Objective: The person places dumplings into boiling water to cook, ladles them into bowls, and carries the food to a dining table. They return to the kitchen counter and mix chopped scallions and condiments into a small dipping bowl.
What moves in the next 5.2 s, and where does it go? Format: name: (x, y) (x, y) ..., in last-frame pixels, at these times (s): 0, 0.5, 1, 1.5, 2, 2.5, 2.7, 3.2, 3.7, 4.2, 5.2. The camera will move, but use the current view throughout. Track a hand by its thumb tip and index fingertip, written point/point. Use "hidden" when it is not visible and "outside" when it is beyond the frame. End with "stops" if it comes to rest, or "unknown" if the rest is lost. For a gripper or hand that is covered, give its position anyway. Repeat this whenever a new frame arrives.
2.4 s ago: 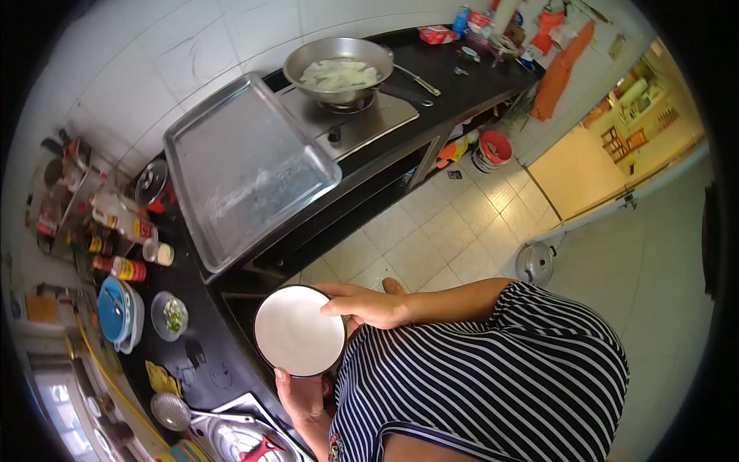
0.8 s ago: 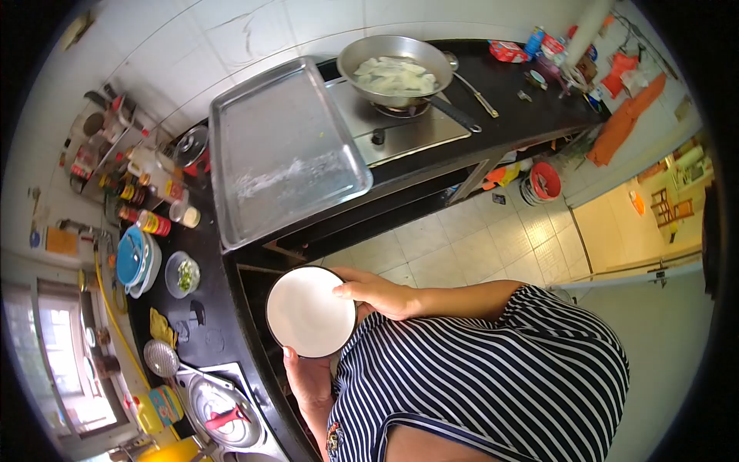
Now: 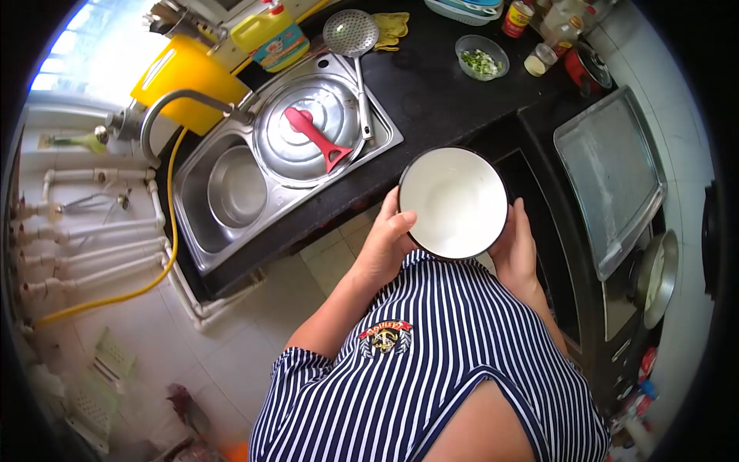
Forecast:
white bowl with blue outside: (453, 202) (413, 204) (394, 193) (351, 118) (292, 118) (228, 201) (211, 218) (191, 193) (357, 81) (446, 86) (444, 78)
left hand: (413, 210)/(414, 183) (384, 232)/(382, 205) (375, 217)/(376, 194) (328, 142)/(335, 126) (261, 144)/(283, 131) (215, 220)/(221, 220) (202, 222)/(199, 232) (212, 215)/(184, 196) (336, 93)/(339, 95) (430, 96)/(427, 93) (431, 86)/(430, 85)
right hand: (521, 200)/(485, 195) (476, 188)/(456, 195) (476, 196)/(463, 195) (471, 159)/(463, 153) (435, 154)/(428, 150) (417, 155)/(408, 155) (421, 159)/(412, 158) (427, 171)/(419, 169) (477, 120)/(469, 121) (494, 59)/(489, 52) (467, 60)/(459, 52)

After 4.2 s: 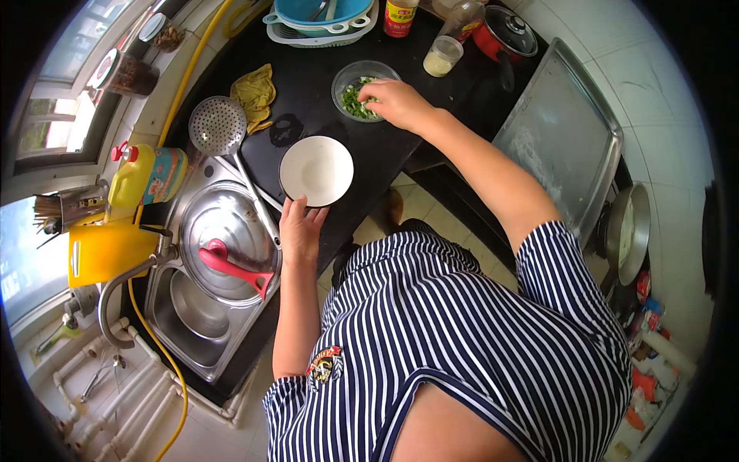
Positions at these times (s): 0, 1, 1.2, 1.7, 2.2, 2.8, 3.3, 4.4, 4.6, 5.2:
white bowl with blue outside: (316, 171) (304, 159) (301, 158) (297, 161) (295, 164) (299, 159) (302, 155) (305, 146) (308, 140) (313, 132)
clear bowl of chopped scallions: (365, 91) (352, 98) (341, 99) (336, 100) (336, 100) (336, 100) (355, 88) (356, 79) stops
pinch of chopped scallions: hidden hidden hidden (347, 101) (338, 126) (321, 165) stops
left hand: (299, 200)/(299, 187) (297, 186)/(300, 174) (295, 185)/(298, 174) (291, 185)/(293, 174) (288, 187)/(292, 176) (293, 182)/(296, 172) (295, 181)/(297, 172) (301, 175)/(302, 167) (299, 169)/(288, 166) (273, 162)/(257, 155)
right hand: (367, 109)/(361, 99) (341, 109)/(330, 102) (332, 119)/(319, 106) (333, 96)/(330, 92) (307, 130)/(298, 123) (314, 128)/(304, 124) (359, 93)/(349, 83) (325, 147)/(311, 145) (321, 145)/(314, 145) outside

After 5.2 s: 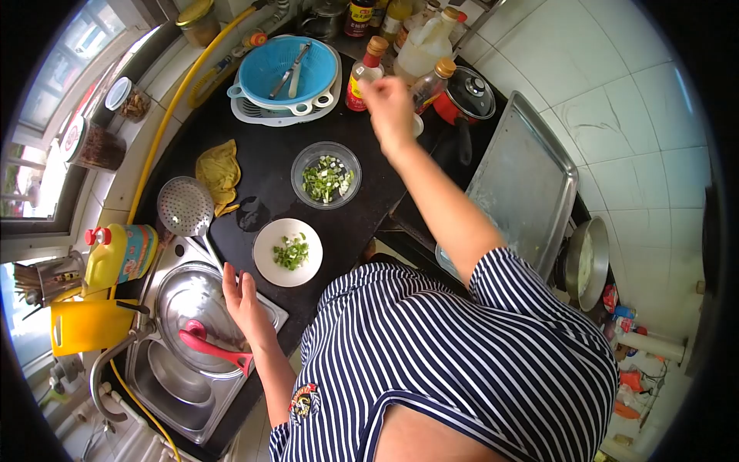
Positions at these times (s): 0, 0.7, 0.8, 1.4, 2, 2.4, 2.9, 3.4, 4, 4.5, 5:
soy sauce bottle with red and yellow label: (365, 81) (312, 194) (294, 238) (280, 342) (263, 353) (262, 354) (261, 351) (259, 319) (310, 229) (371, 59) (368, 70)
left hand: (246, 274)/(228, 263) (313, 274)/(222, 223) (298, 291)/(225, 244) (292, 369)/(268, 324) (257, 358)/(274, 332) (259, 351)/(278, 335) (259, 346)/(277, 333) (273, 345)/(260, 289) (349, 250)/(308, 190) (243, 241)/(213, 218) (244, 252)/(219, 234)
right hand: (352, 86)/(371, 90) (280, 193)/(281, 167) (263, 264)/(262, 228) (283, 292)/(283, 304) (318, 264)/(306, 251) (326, 263)/(319, 258) (329, 262)/(319, 258) (305, 303)/(288, 250) (347, 187)/(326, 127) (373, 39)/(367, 13) (410, 11)/outside

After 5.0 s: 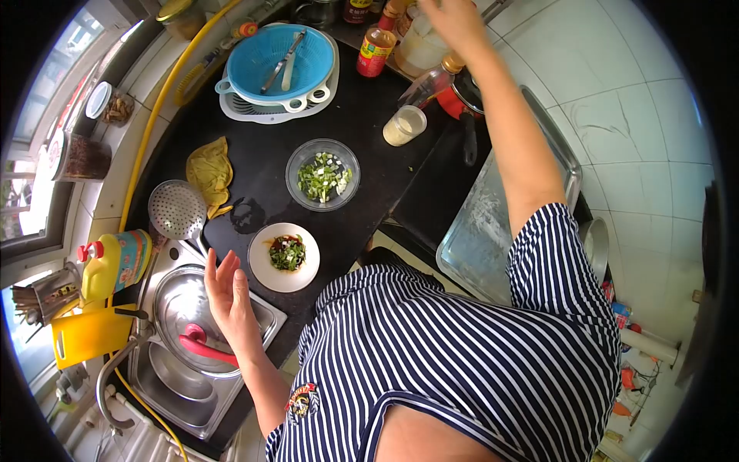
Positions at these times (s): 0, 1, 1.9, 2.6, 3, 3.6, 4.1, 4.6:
clear bottle with gold cap: (428, 85) (329, 281) (282, 333) (277, 340) (276, 342) (275, 344) (275, 344) (284, 340)
left hand: (239, 271)/(212, 251) (316, 331)/(278, 290) (290, 364)/(272, 339) (286, 358)/(271, 341) (286, 359)/(272, 341) (286, 361)/(274, 345) (285, 360)/(275, 345) (295, 357)/(280, 334)
right hand: (417, 3)/outside (318, 318)/(317, 282) (299, 306)/(268, 299) (318, 278)/(306, 254) (318, 279)/(306, 254) (318, 279)/(308, 255) (319, 278)/(309, 255) (312, 316)/(288, 305)

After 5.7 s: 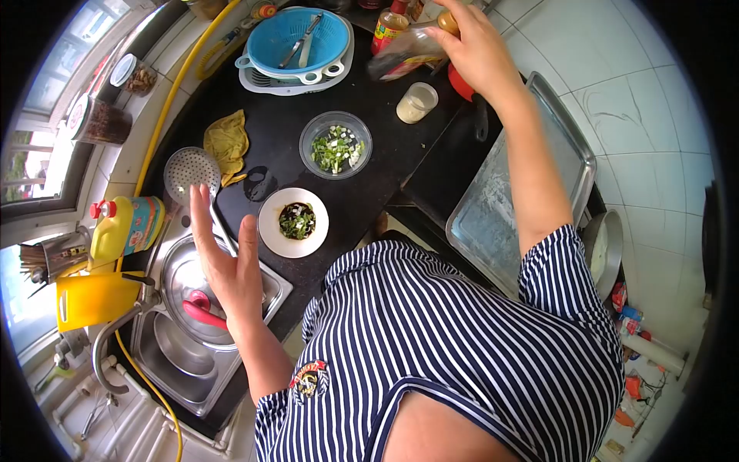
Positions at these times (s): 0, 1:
clear bottle with gold cap: (410, 51) (426, 50)
small clear jar of pale seasoning: (417, 103) (402, 113)
left hand: (257, 217)/(199, 189) (276, 230)/(239, 197)
right hand: (431, 29)/outside (402, 123)/(409, 84)

